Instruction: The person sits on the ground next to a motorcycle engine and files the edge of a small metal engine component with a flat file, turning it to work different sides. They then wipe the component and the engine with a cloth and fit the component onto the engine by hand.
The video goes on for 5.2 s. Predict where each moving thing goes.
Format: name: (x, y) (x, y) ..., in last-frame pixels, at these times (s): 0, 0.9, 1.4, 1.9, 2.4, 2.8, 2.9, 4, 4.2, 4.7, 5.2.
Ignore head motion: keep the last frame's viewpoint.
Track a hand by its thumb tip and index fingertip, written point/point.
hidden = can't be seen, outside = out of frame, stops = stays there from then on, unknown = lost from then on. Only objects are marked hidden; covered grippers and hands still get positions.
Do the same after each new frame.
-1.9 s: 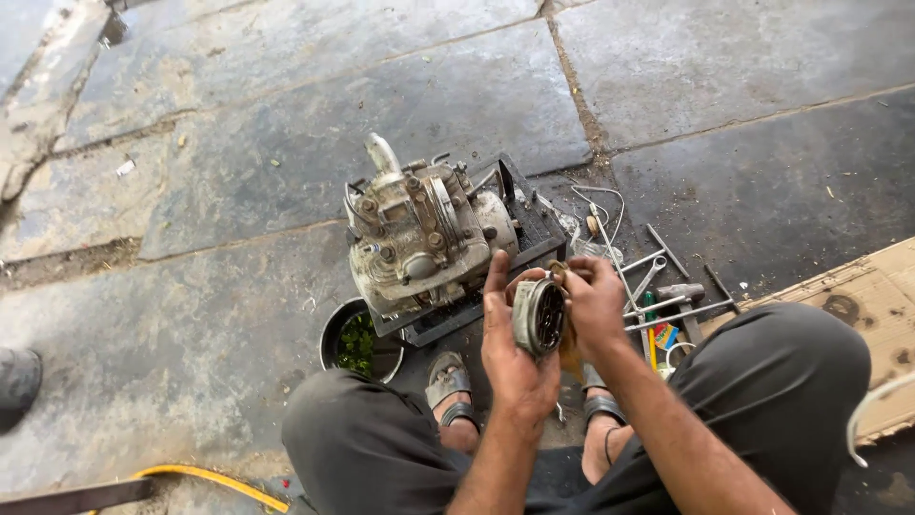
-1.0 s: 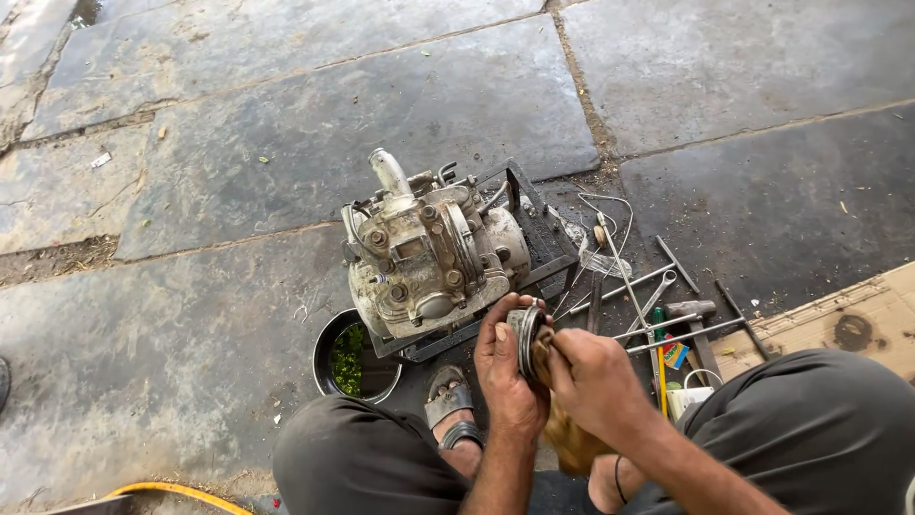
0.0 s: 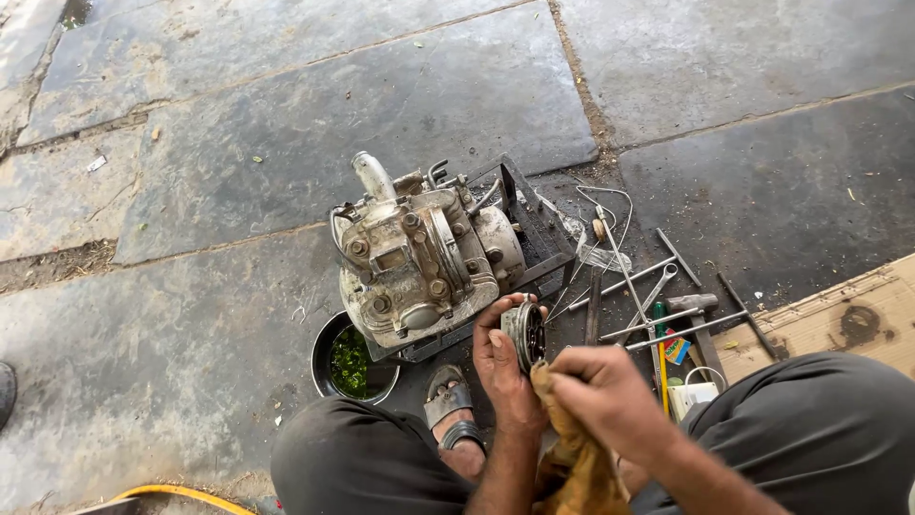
round metal engine cover: (523, 336) (531, 343) (529, 343) (532, 344) (535, 343) (535, 344) (532, 341) (538, 377) (532, 382) (515, 382) (515, 380)
orange-brown cloth rag: (575, 458) (651, 376) (570, 420) (627, 316) (598, 425) (580, 335) (547, 392) (512, 314) (518, 307) (525, 263) (513, 286)
left hand: (492, 334)/(510, 304) (469, 323)/(526, 306) (489, 344)/(530, 311) (475, 326)/(526, 305) (465, 320)/(518, 303) (471, 325)/(529, 310) (467, 326)/(524, 308) (482, 354)/(520, 339) (477, 354)/(516, 343) (465, 355)/(499, 342) (466, 356)/(499, 342)
right hand: (554, 382)/(555, 394) (547, 362)/(542, 337) (579, 349)/(562, 335) (547, 349)/(548, 326) (565, 336)/(559, 320) (545, 380)/(534, 367) (542, 377)/(531, 365) (483, 234)/(480, 226) (470, 257)/(474, 251) (524, 210)/(519, 202) (512, 222)/(516, 206)

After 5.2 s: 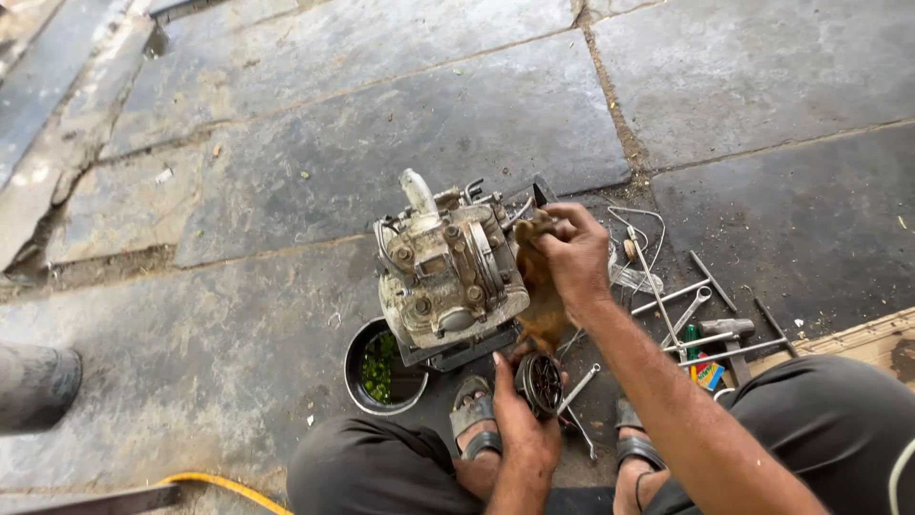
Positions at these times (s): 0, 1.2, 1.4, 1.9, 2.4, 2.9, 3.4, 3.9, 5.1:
round metal engine cover: (539, 385) (539, 387) (536, 382) (543, 384) (533, 381) (532, 382) (534, 383) (534, 382) (513, 393)
orange-brown cloth rag: (540, 293) (539, 320) (541, 317) (549, 315) (553, 305) (534, 322) (522, 301) (538, 308) (568, 277)
left hand: (493, 359)/(525, 347) (494, 357)/(527, 350) (492, 354)/(527, 348) (496, 357)/(532, 349) (486, 354)/(524, 345) (483, 355)/(522, 347) (487, 356)/(510, 341) (484, 357)/(523, 349) (457, 372)/(498, 357)
right hand: (542, 232)/(546, 218) (522, 280)/(506, 267) (507, 268)/(495, 248) (521, 255)/(513, 248) (514, 254)/(513, 241) (505, 276)/(499, 266) (480, 224)/(469, 222) (476, 224)/(469, 223) (551, 324)/(542, 292)

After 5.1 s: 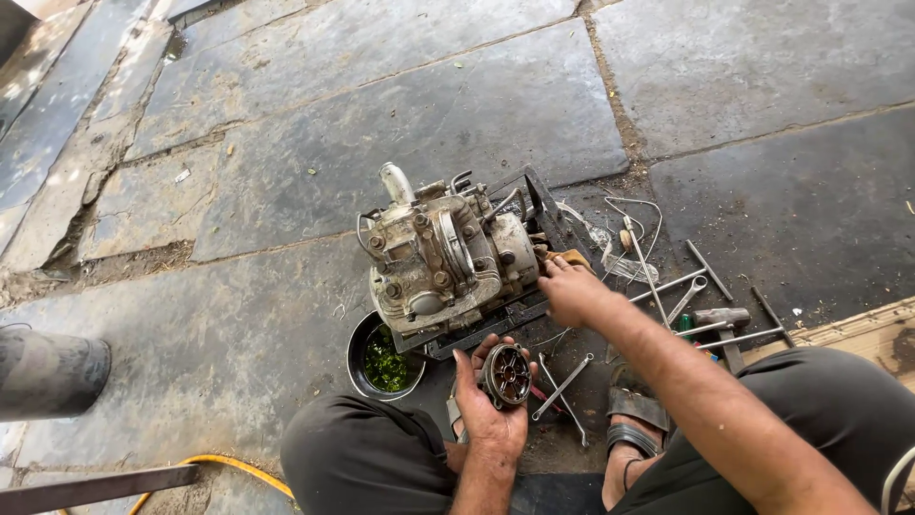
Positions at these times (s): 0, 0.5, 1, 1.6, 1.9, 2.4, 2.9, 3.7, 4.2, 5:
round metal engine cover: (506, 375) (528, 362) (536, 309) (567, 276) (583, 290) (519, 245) (478, 246) (481, 247) (481, 246) (479, 236)
left hand: (452, 355)/(492, 340) (456, 341)/(515, 317) (472, 323)/(515, 311) (539, 295)/(539, 277) (564, 285)/(562, 268) (404, 281)/(403, 272) (362, 278)/(365, 270) (367, 270)/(370, 263) stops
right hand: (552, 310)/(543, 278) (562, 355)/(530, 282) (560, 322)/(544, 301) (623, 295)/(584, 272) (616, 272)/(583, 269) (544, 237)/(532, 227) (486, 242)/(480, 228) (490, 245)/(484, 234) (491, 244)/(479, 235) (498, 254)/(481, 224)

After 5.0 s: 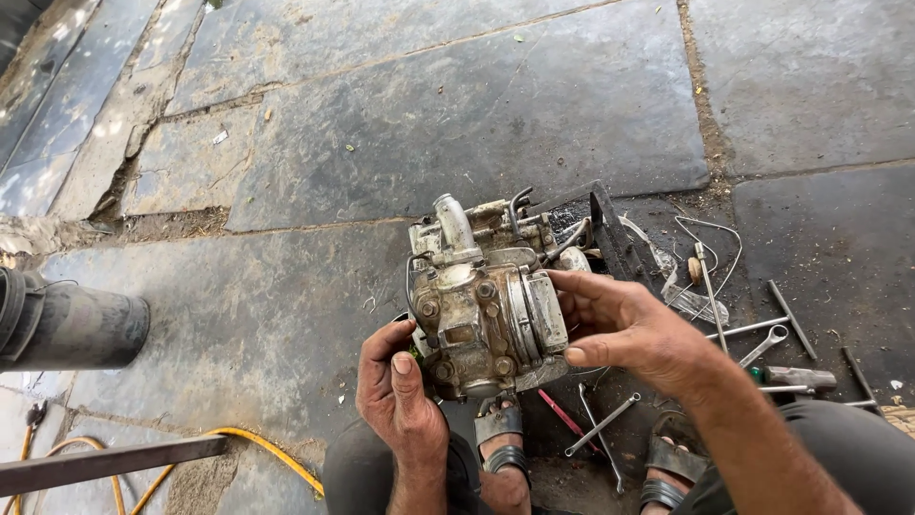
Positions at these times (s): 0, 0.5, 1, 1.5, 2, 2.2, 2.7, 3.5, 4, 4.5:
round metal engine cover: (545, 312) (550, 316) (548, 321) (551, 319) (552, 323) (554, 328) (543, 321) (535, 296) stops
left hand: (400, 355)/(405, 327) (416, 358)/(402, 317) (421, 363)/(402, 318) (419, 366)/(402, 318) (425, 375)/(403, 316) (433, 386)/(408, 315) (423, 341)/(379, 304) (538, 290)/(526, 254) (540, 306)/(536, 252) (533, 305)/(528, 255)
right hand: (574, 354)/(544, 282) (556, 383)/(539, 258) (554, 377)/(534, 269) (557, 372)/(535, 268) (553, 373)/(524, 282) (555, 377)/(527, 286) (600, 326)/(587, 244) (608, 298)/(586, 283) (548, 354)/(545, 322) (553, 353)/(542, 333)

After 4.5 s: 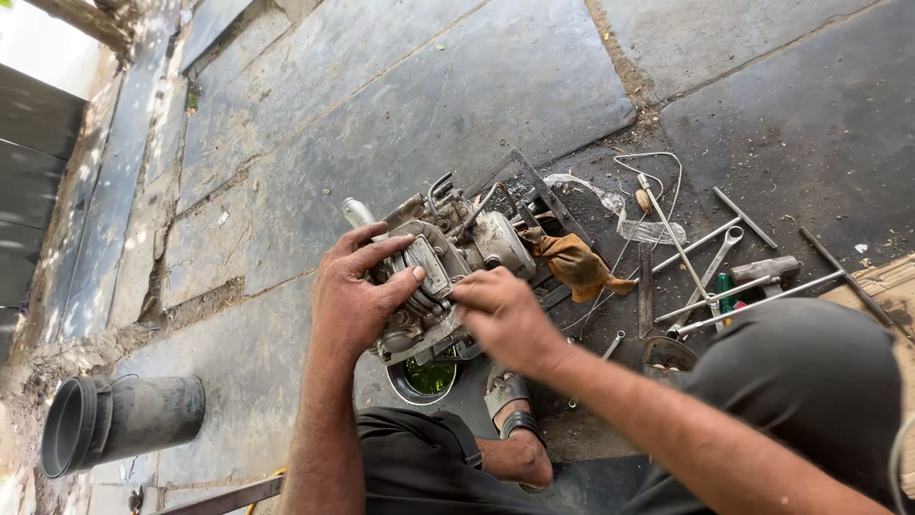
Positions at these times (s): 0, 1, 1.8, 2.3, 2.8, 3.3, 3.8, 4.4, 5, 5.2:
round metal engine cover: (426, 267) (420, 258) (407, 263) (427, 267) (426, 265) (426, 274) (428, 272) (440, 261) stops
T-handle socket wrench: (761, 302) (761, 302) (719, 290) (708, 250) (587, 273) (741, 344) (707, 345) stops
left hand: (416, 272)/(404, 234) (401, 268)/(388, 234) (396, 271)/(379, 235) (398, 264)/(397, 240) (411, 270)/(395, 238) (402, 255)/(401, 233) (398, 253)/(393, 230) (375, 250)/(374, 229) (379, 245)/(379, 223) (382, 242)/(379, 220)
right hand: (462, 309)/(450, 295) (628, 362)/(633, 361) (734, 297)/(749, 304) (735, 240)/(731, 236) (647, 197)/(629, 220) (764, 318)/(750, 321) (623, 201)/(617, 204) (425, 261)/(426, 248) (460, 283)/(448, 264) (467, 275)/(447, 271)

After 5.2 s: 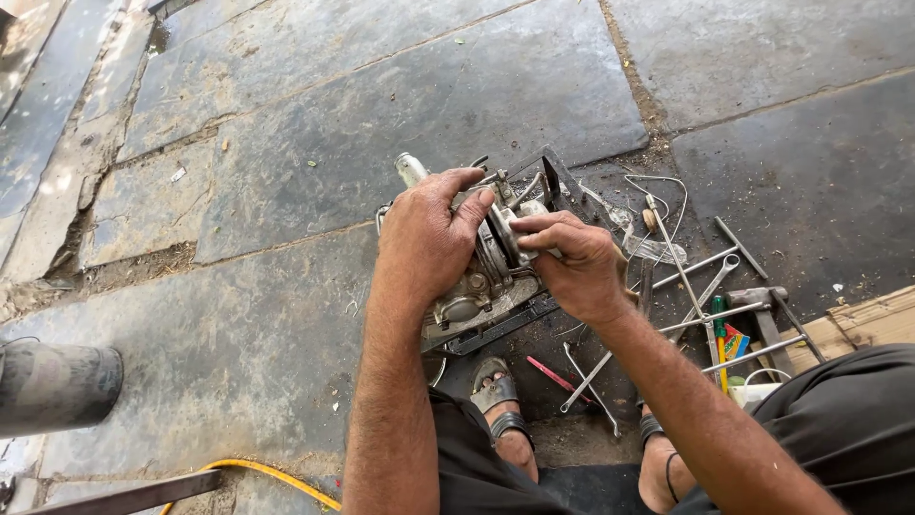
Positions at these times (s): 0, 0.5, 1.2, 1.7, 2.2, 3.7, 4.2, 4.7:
round metal engine cover: (508, 233) (513, 236) (502, 233) (503, 231) (501, 235) (487, 235) stops
left hand: (486, 189)/(476, 170) (502, 210)/(501, 198) (487, 201)/(491, 174) (477, 201)/(483, 157) (481, 204)/(487, 159) (473, 232)/(466, 183) (479, 250)/(472, 200) (453, 200)/(437, 156)
right hand: (534, 250)/(521, 240) (536, 253)/(518, 244) (517, 246)/(513, 211) (517, 250)/(511, 214) (514, 250)/(506, 213) (496, 272)/(471, 206) (492, 276)/(471, 207) (497, 268)/(465, 202)

